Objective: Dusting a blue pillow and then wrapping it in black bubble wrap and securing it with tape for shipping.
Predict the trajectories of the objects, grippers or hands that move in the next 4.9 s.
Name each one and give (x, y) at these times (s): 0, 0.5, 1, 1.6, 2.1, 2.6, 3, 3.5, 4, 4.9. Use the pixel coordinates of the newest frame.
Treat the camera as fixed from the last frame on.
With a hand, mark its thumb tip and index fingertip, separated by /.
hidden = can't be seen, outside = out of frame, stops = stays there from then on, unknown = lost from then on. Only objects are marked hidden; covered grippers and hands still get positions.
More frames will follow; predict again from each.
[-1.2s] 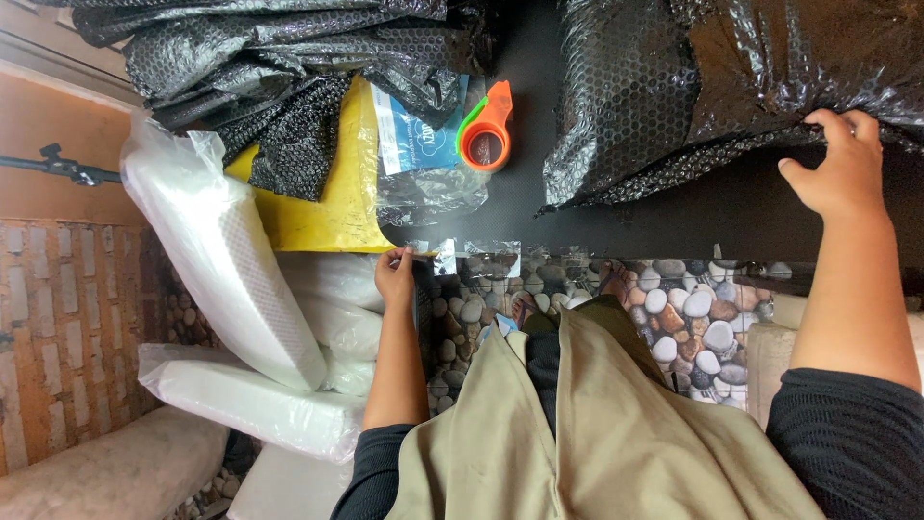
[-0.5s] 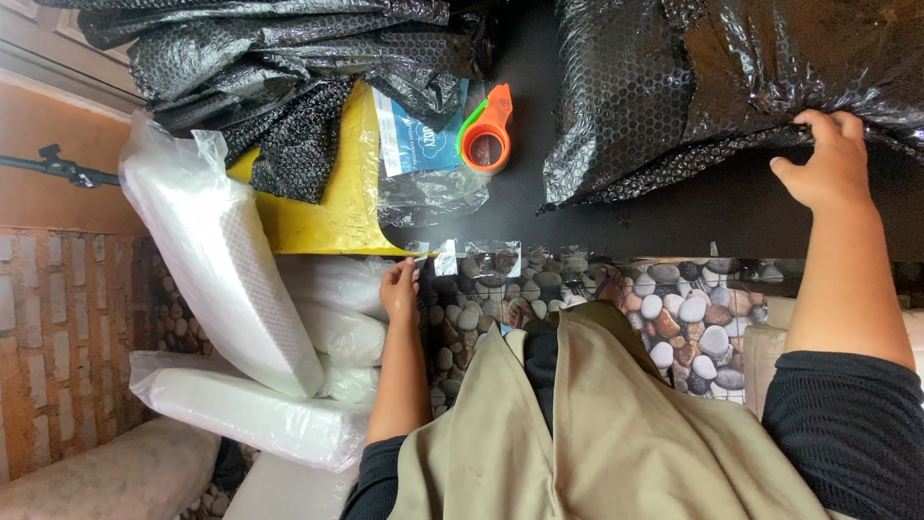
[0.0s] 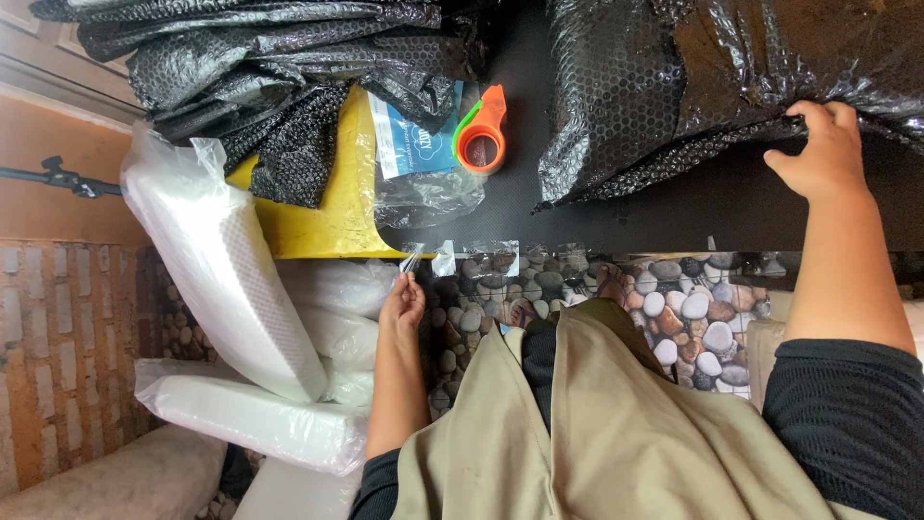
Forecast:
pillow wrapped in black bubble wrap: (751, 66) (757, 66) (793, 29) outside outside outside outside outside outside (799, 1)
piece of clear tape: (410, 261) (385, 297) (495, 236) (824, 127) (799, 117) (797, 111) (801, 98) hidden hidden hidden
left hand: (406, 274)/(400, 271) (379, 292)/(375, 289) (512, 234)/(509, 215) (804, 130)/(839, 103) (760, 126)/(795, 99) (792, 108)/(825, 85) (795, 97)/(830, 64) (814, 88)/(818, 52) (585, 156)/(581, 151) (561, 192)/(534, 181)
right hand: (771, 155)/(786, 115) (780, 154)/(786, 112) (818, 165)/(831, 114) (850, 150)/(862, 99) (835, 159)/(805, 135) (801, 157)/(789, 124) (804, 156)/(800, 122) (816, 160)/(818, 108) (816, 151)/(821, 98) (634, 188)/(609, 158)

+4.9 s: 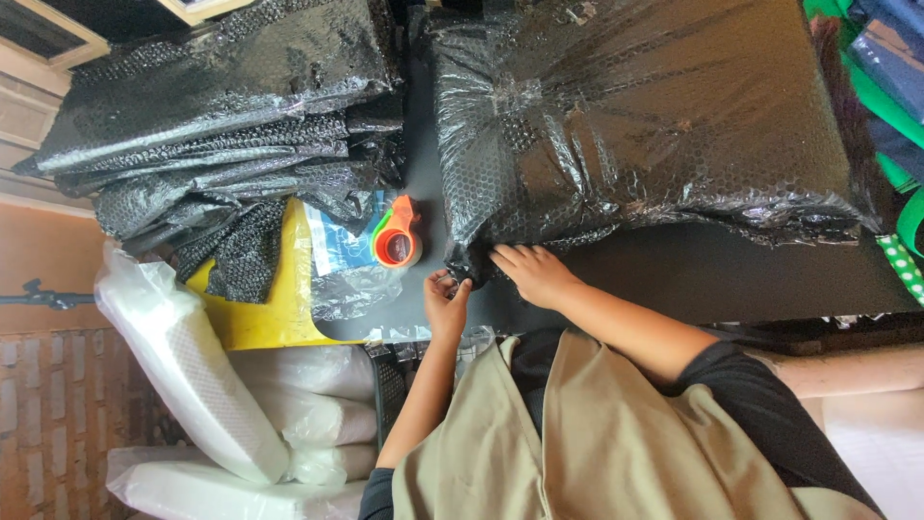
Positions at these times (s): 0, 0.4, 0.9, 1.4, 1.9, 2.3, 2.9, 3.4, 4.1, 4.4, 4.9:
pillow wrapped in black bubble wrap: (628, 123) (626, 121) (617, 120) (625, 116) (628, 114) (625, 115) (633, 117) (631, 117) (624, 115) (620, 114) (598, 128)
left hand: (468, 281)/(445, 272) (476, 281)/(465, 277) (477, 273)/(489, 255) (485, 271)/(475, 262) (474, 250)/(470, 252) (471, 241)/(468, 236) (472, 239)/(465, 229) (471, 240)/(466, 234) (472, 239)/(466, 233) (385, 282)/(376, 275) (383, 356)/(394, 354)
right hand: (520, 279)/(494, 256) (514, 277)/(513, 278) (483, 268)/(492, 276) (475, 254)/(478, 263) (473, 245)/(475, 244) (477, 230)/(479, 226) (547, 237)/(543, 231) (543, 233)/(542, 231) (496, 246)/(487, 232) (492, 241)/(492, 234) (494, 239)/(492, 231)

